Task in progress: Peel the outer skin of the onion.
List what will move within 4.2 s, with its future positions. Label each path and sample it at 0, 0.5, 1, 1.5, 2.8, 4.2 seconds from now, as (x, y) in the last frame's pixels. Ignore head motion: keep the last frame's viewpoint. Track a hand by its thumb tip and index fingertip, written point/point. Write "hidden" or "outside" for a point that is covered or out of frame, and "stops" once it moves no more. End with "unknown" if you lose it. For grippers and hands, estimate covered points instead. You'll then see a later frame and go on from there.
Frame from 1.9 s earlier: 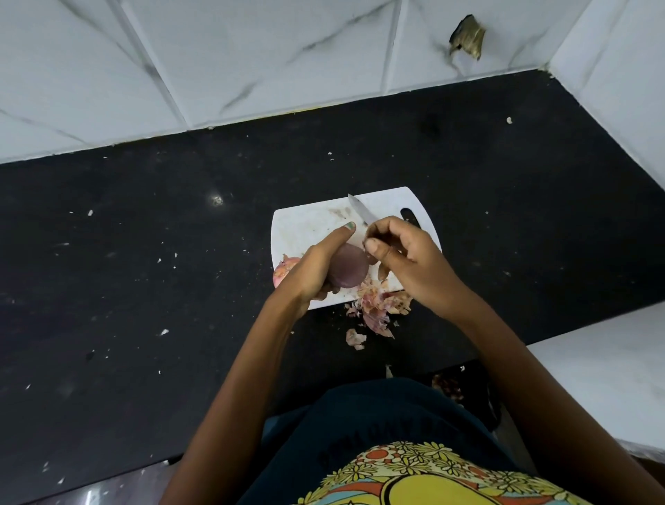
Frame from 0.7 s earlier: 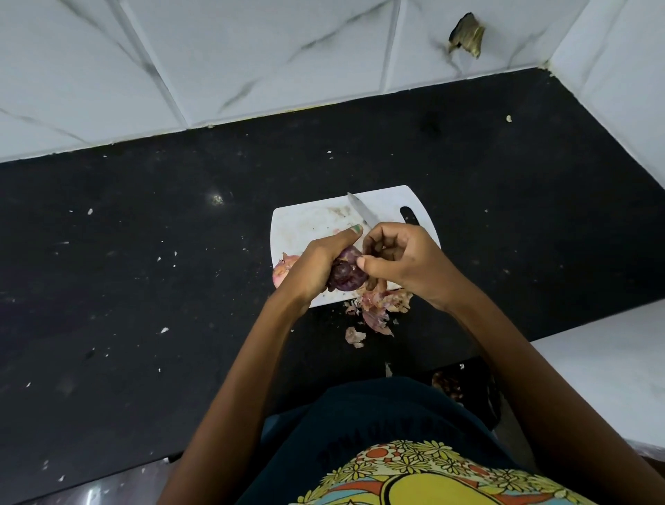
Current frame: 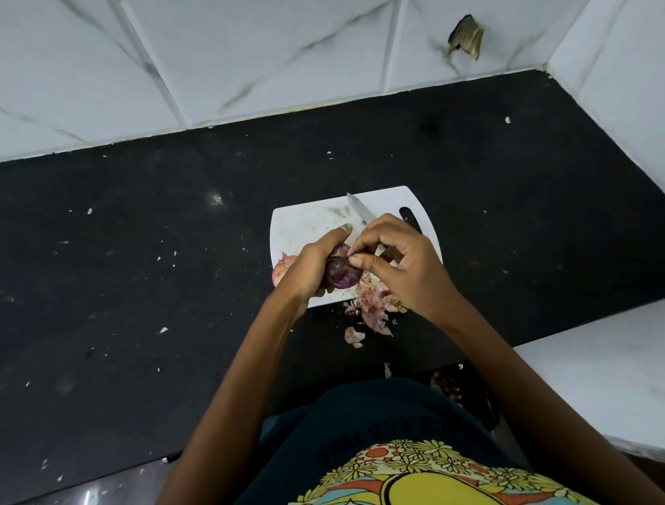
dark purple onion: (344, 268) (348, 266) (350, 267) (354, 270) (383, 240) (403, 254)
left hand: (348, 224)/(349, 257) (354, 225)/(357, 256) (335, 215)/(361, 248) (340, 215)/(341, 271) (365, 251)/(365, 223) (399, 259)/(394, 237)
right hand: (349, 257)/(348, 250) (373, 242)/(364, 245) (403, 232)/(394, 256) (364, 256)/(357, 254) (398, 235)/(362, 243) (396, 230)/(389, 226)

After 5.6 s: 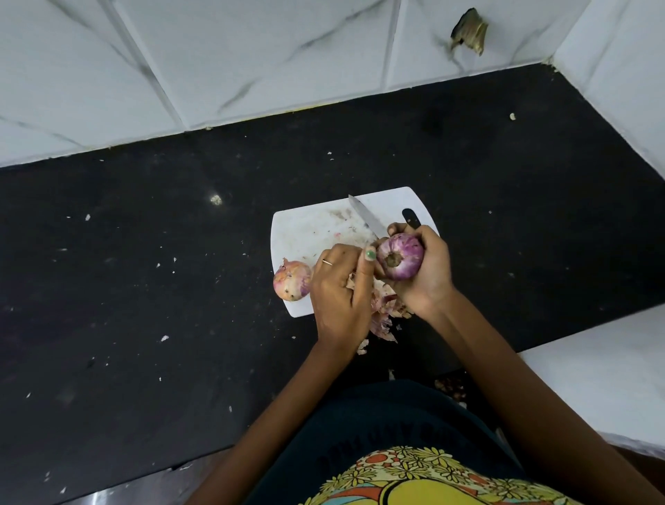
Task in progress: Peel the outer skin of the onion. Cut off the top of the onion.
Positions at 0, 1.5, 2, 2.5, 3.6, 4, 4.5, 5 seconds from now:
dark purple onion: (400, 256) (398, 261) (370, 237) (299, 218) (291, 226) stops
pale pink onion: (292, 280) (292, 280) (292, 280) (292, 280) (292, 280) (296, 277) (295, 261) (304, 248)
pile of onion skins: (384, 310) (384, 310) (384, 310) (384, 310) (384, 310) (384, 310) (376, 322) (379, 322)
left hand: (370, 247)/(374, 263) (389, 239)/(399, 238) (363, 249)/(358, 215) (282, 220)/(281, 199) (282, 251)/(282, 234) (311, 290)/(293, 254) (314, 263)/(287, 244) (322, 253)/(295, 232)
right hand: (402, 229)/(395, 231) (394, 238)/(369, 238) (373, 223)/(355, 223) (301, 209)/(307, 203) (326, 233)/(316, 234) (377, 238)/(360, 234) (327, 271)/(328, 239) (359, 243)/(353, 241)

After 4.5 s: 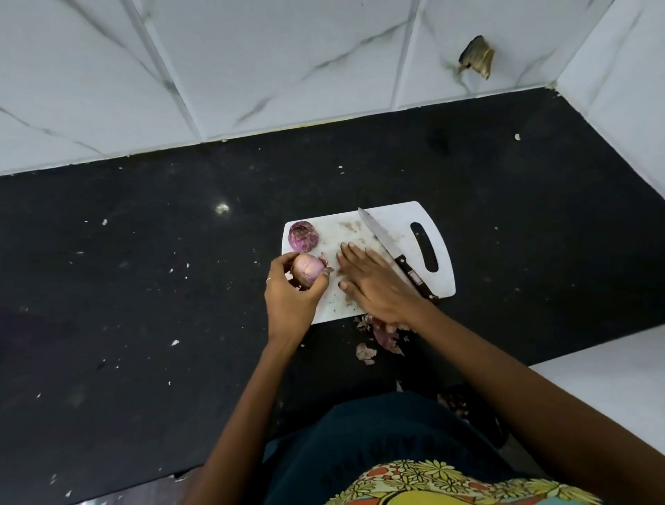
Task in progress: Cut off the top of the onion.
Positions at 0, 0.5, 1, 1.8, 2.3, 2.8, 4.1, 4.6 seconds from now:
pale pink onion: (309, 270) (318, 258) (337, 258) (358, 262) (358, 263) (357, 263) (356, 263) (354, 257)
black-handled knife: (395, 252) (395, 252) (395, 252) (406, 235) (410, 237) (397, 250) (375, 243) (373, 234)
left hand: (325, 272)/(300, 253) (333, 263)/(308, 242) (348, 266)/(326, 244) (372, 276)/(352, 243) (373, 277)/(351, 244) (372, 277)/(351, 246) (371, 276)/(351, 245) (368, 266)/(350, 244)
right hand: (338, 281)/(339, 249) (369, 254)/(363, 252) (370, 285)/(369, 300) (406, 266)/(413, 265) (403, 271)/(392, 267) (387, 268)/(400, 296) (386, 277)/(383, 271) (384, 269)/(378, 264)

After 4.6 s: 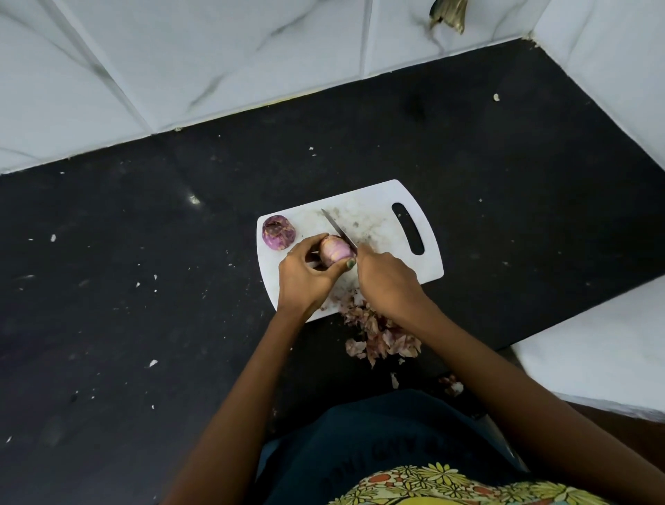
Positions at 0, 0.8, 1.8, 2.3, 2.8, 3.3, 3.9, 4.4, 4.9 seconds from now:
pale pink onion: (335, 251) (334, 245) (345, 239) (341, 238) (337, 251) (339, 255) (333, 257) (346, 256) (340, 265)
black-handled knife: (349, 241) (351, 242) (367, 244) (361, 249) (364, 255) (368, 257) (369, 256) (372, 239) (374, 247)
left hand: (351, 259)/(329, 235) (342, 247)/(330, 234) (350, 251)/(336, 215) (346, 250)/(332, 217) (356, 264)/(325, 236) (354, 265)/(322, 234) (353, 272)/(317, 238) (365, 271)/(332, 239) (355, 277)/(335, 235)
right hand: (368, 261)/(361, 254) (367, 260)/(359, 251) (383, 265)/(378, 258) (375, 266)/(367, 253) (380, 276)/(374, 269) (377, 269)/(379, 270) (380, 268)/(382, 271) (369, 255)/(359, 254) (355, 265)/(357, 262)

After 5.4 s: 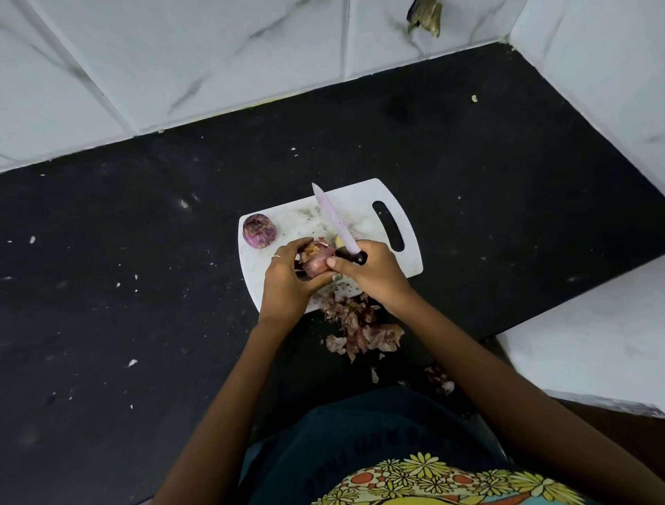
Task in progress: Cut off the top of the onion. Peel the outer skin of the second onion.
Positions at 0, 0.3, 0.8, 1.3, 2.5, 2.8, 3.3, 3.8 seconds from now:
pale pink onion: (317, 258) (321, 255) (326, 256) (330, 256) (329, 252) (319, 264) (307, 269) (306, 269)
black-handled knife: (346, 235) (343, 231) (348, 225) (348, 248) (359, 267) (364, 261) (381, 230) (355, 214)
left hand: (335, 275)/(310, 239) (339, 269)/(318, 236) (343, 268)/(316, 239) (346, 269)/(322, 243) (345, 265)/(319, 242) (338, 277)/(311, 247) (321, 283)/(288, 244) (321, 282)/(289, 243)
right hand: (327, 260)/(335, 256) (339, 252)/(343, 259) (356, 238)/(357, 252) (363, 264)/(358, 257) (372, 287)/(365, 287) (368, 274)/(369, 283) (387, 249)/(384, 238) (368, 242)/(354, 225)

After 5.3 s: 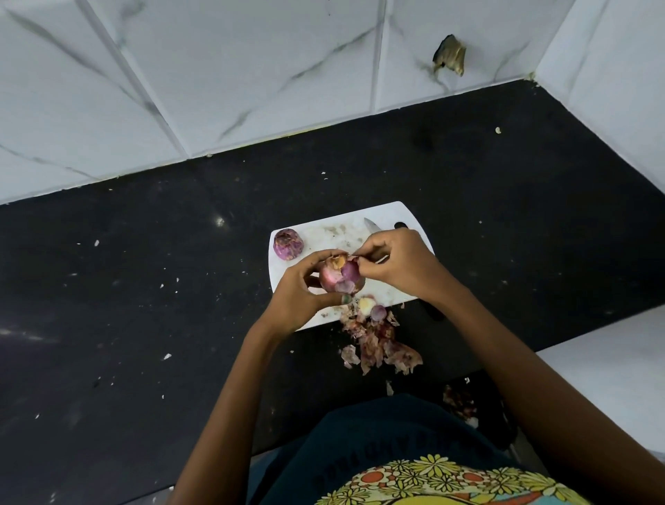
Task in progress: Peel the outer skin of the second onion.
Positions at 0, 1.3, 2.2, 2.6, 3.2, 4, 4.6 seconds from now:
pale pink onion: (341, 275) (338, 273) (339, 275) (337, 274) (336, 279) (314, 264) (325, 267)
thin pink onion skin piece: hidden hidden (357, 262) (358, 260) (365, 262) (362, 311) (362, 311)
left hand: (349, 300)/(342, 254) (351, 290)/(343, 259) (346, 288)/(336, 262) (339, 286)/(332, 259) (335, 292)/(335, 265) (317, 262)/(324, 257) (325, 270)/(324, 254)
right hand: (357, 263)/(351, 256) (352, 275)/(348, 267) (361, 258)/(359, 257) (364, 250)/(360, 248) (373, 247)/(369, 246) (360, 271)/(361, 274) (338, 263)/(341, 255)

